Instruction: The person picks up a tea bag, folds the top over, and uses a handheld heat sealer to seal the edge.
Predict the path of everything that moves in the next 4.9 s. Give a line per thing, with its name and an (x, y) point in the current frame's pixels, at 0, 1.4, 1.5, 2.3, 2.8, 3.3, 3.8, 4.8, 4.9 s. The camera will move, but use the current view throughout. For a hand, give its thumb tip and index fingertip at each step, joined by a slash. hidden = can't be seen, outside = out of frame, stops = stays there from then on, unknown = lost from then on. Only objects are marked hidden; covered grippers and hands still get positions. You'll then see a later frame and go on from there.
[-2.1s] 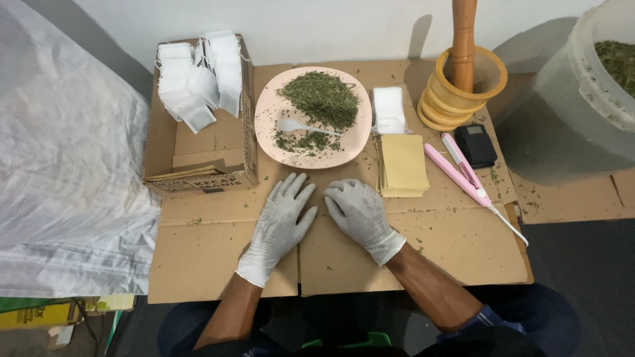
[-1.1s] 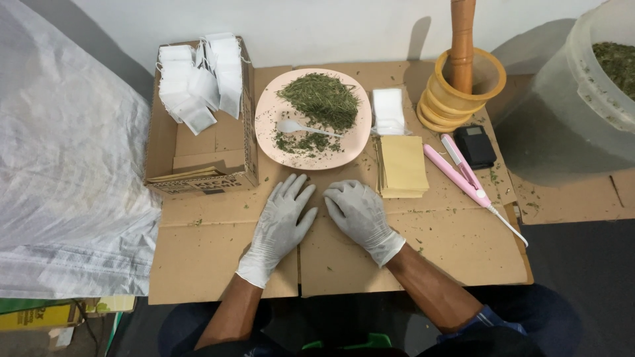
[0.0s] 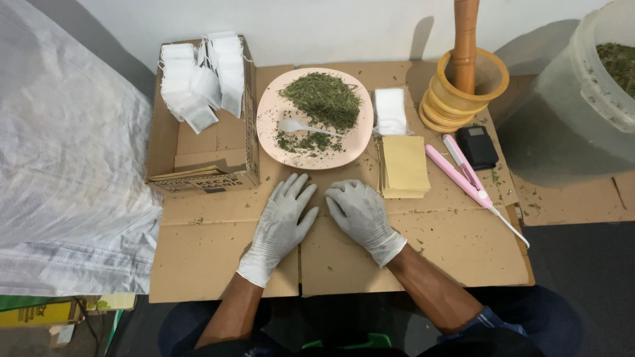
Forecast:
white drawstring tea bag: (200, 117) (200, 117) (200, 117) (200, 117) (200, 117) (200, 112) (198, 112) (304, 184) (323, 200)
left hand: (317, 208)/(316, 186) (316, 208)/(315, 187) (316, 208)/(315, 187) (175, 107)/(172, 106) (178, 100)/(174, 92) (181, 98)/(177, 99) (171, 97)/(171, 101) (286, 175)/(282, 161) (315, 187)/(305, 187)
right hand: (328, 200)/(328, 196) (327, 201)/(328, 196) (327, 201)/(328, 196) (328, 200)/(326, 194) (328, 200)/(326, 194) (329, 200)/(326, 194) (328, 200)/(327, 194) (332, 191)/(336, 158) (325, 202)/(328, 171)

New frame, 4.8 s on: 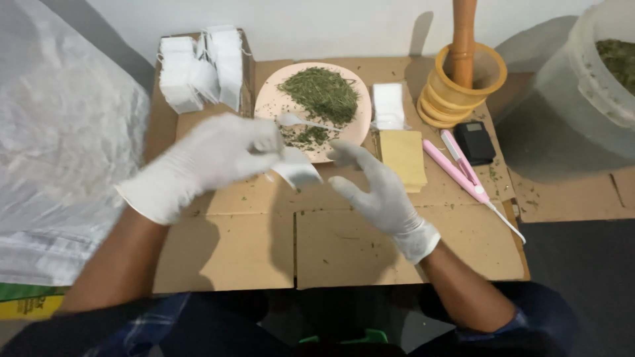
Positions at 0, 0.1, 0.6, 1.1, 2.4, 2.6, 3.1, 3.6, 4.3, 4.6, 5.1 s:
white drawstring tea bag: (296, 169) (314, 186) (346, 201) (332, 202) (327, 195) (329, 197) (335, 209) (326, 220) (325, 210) (321, 205) (324, 217)
left hand: (281, 164)/(277, 151) (309, 176)/(300, 177) (325, 187)/(327, 177) (321, 183)/(326, 185) (325, 204)/(320, 194) (321, 204)/(316, 198) (326, 211)/(331, 202) (326, 212)/(326, 204) (327, 211)/(323, 198) (323, 206)/(321, 200) (317, 203)/(323, 196)
right hand: (326, 181)/(331, 149) (318, 192)/(323, 162) (349, 181)/(344, 179) (340, 201)/(339, 191) (339, 183)/(336, 181) (356, 185)/(354, 166) (339, 200)/(333, 189) (332, 199)/(336, 200) (336, 203)/(345, 198) (325, 211)/(341, 182) (341, 207)/(339, 200)

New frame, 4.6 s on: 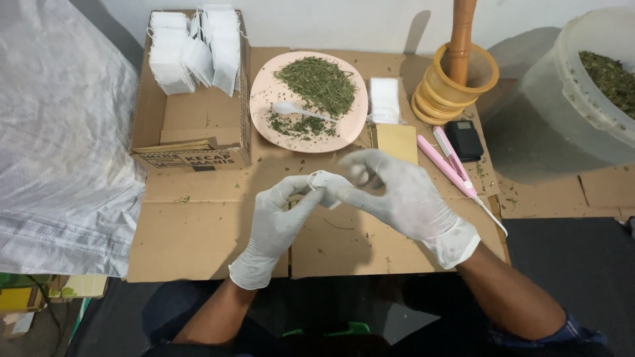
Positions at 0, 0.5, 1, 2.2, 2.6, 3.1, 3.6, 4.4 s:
white drawstring tea bag: (331, 187) (333, 200) (337, 196) (315, 183) (322, 189) (335, 202) (344, 204) (342, 207)
pink handheld heat sealer: (449, 165) (449, 165) (449, 165) (457, 165) (500, 158) (384, 204) (368, 208) (360, 207)
left hand: (326, 192)/(324, 185) (321, 188)/(327, 181) (317, 185)/(332, 176) (292, 177)/(302, 158) (299, 181)/(313, 166) (313, 195)/(329, 177) stops
right hand: (332, 195)/(345, 168) (344, 193)/(342, 186) (350, 193)/(347, 186) (455, 184)/(473, 161) (513, 192)/(515, 159) (392, 225)/(384, 192) (378, 224)/(371, 199) (369, 221)/(362, 198)

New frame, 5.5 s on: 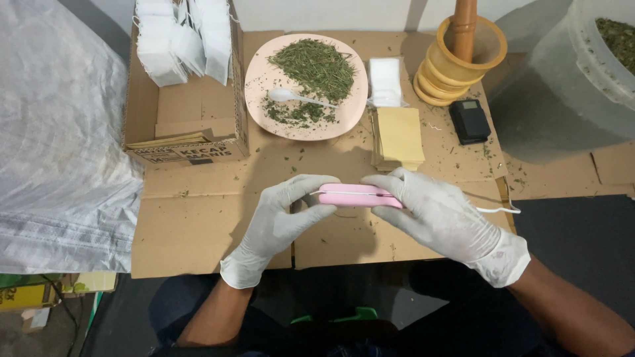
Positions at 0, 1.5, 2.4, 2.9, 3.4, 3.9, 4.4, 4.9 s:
pink handheld heat sealer: (362, 195) (361, 165) (357, 168) stops
left hand: (337, 208)/(335, 181) (328, 180)/(324, 155) (334, 181)/(334, 177) (337, 183)/(335, 180) (341, 187)/(337, 188) stops
right hand: (376, 207)/(367, 181) (361, 177)/(357, 154) (356, 173)/(347, 161) (359, 175)/(348, 162) stops

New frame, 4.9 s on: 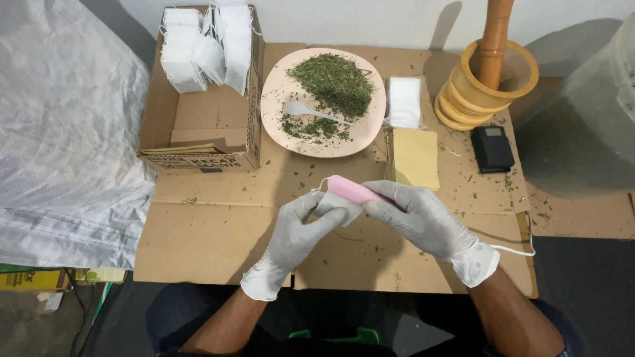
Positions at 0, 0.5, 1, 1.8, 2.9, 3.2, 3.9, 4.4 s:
white drawstring tea bag: (339, 207) (340, 208) (340, 208) (346, 201) (359, 202) (357, 206) (354, 203) (358, 198)
pink handheld heat sealer: (361, 195) (362, 195) (362, 195) (373, 196) (383, 197) (382, 199) (378, 195) (384, 190)
left hand: (349, 212)/(345, 212) (348, 212)/(343, 216) (350, 213)/(345, 216) (326, 203)/(333, 181) (336, 202)/(340, 179) (337, 200)/(342, 183) (304, 186)/(337, 180) (329, 200)/(338, 177)
right hand: (366, 205)/(357, 188) (365, 205)/(354, 188) (365, 205)/(355, 188) (367, 207)/(361, 186) (384, 211)/(377, 193) (381, 218)/(375, 198) (379, 210)/(374, 190) (378, 208)/(375, 184)

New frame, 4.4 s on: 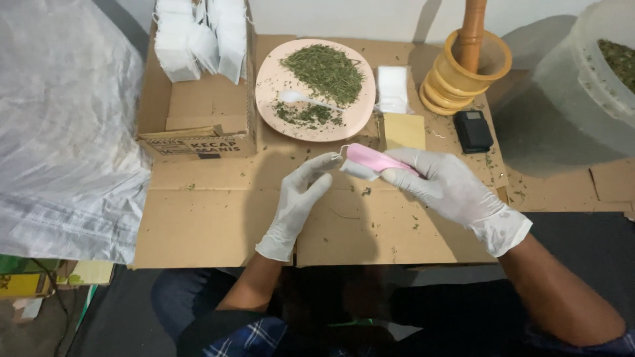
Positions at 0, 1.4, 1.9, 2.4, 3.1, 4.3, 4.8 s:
white drawstring tea bag: (359, 171) (331, 165) (328, 165) (328, 165) (323, 162) (372, 167) (364, 164)
pink handheld heat sealer: (383, 163) (459, 149) (461, 144) (468, 145) (484, 146) stops
tan paper envelope: (409, 138) (409, 138) (409, 138) (409, 139) hidden (371, 132) (367, 132)
left hand: (331, 174)/(338, 154) (321, 170)/(319, 167) (319, 170)/(318, 169) (318, 170)/(317, 168) (315, 164)/(316, 162) (361, 168)/(363, 167) (359, 168)/(363, 160)
right hand: (379, 178)/(374, 158) (445, 167)/(465, 150) (440, 164)/(456, 137) (407, 172)/(406, 152) (445, 126)/(443, 117) (374, 164)/(363, 144) (365, 171)/(363, 161)

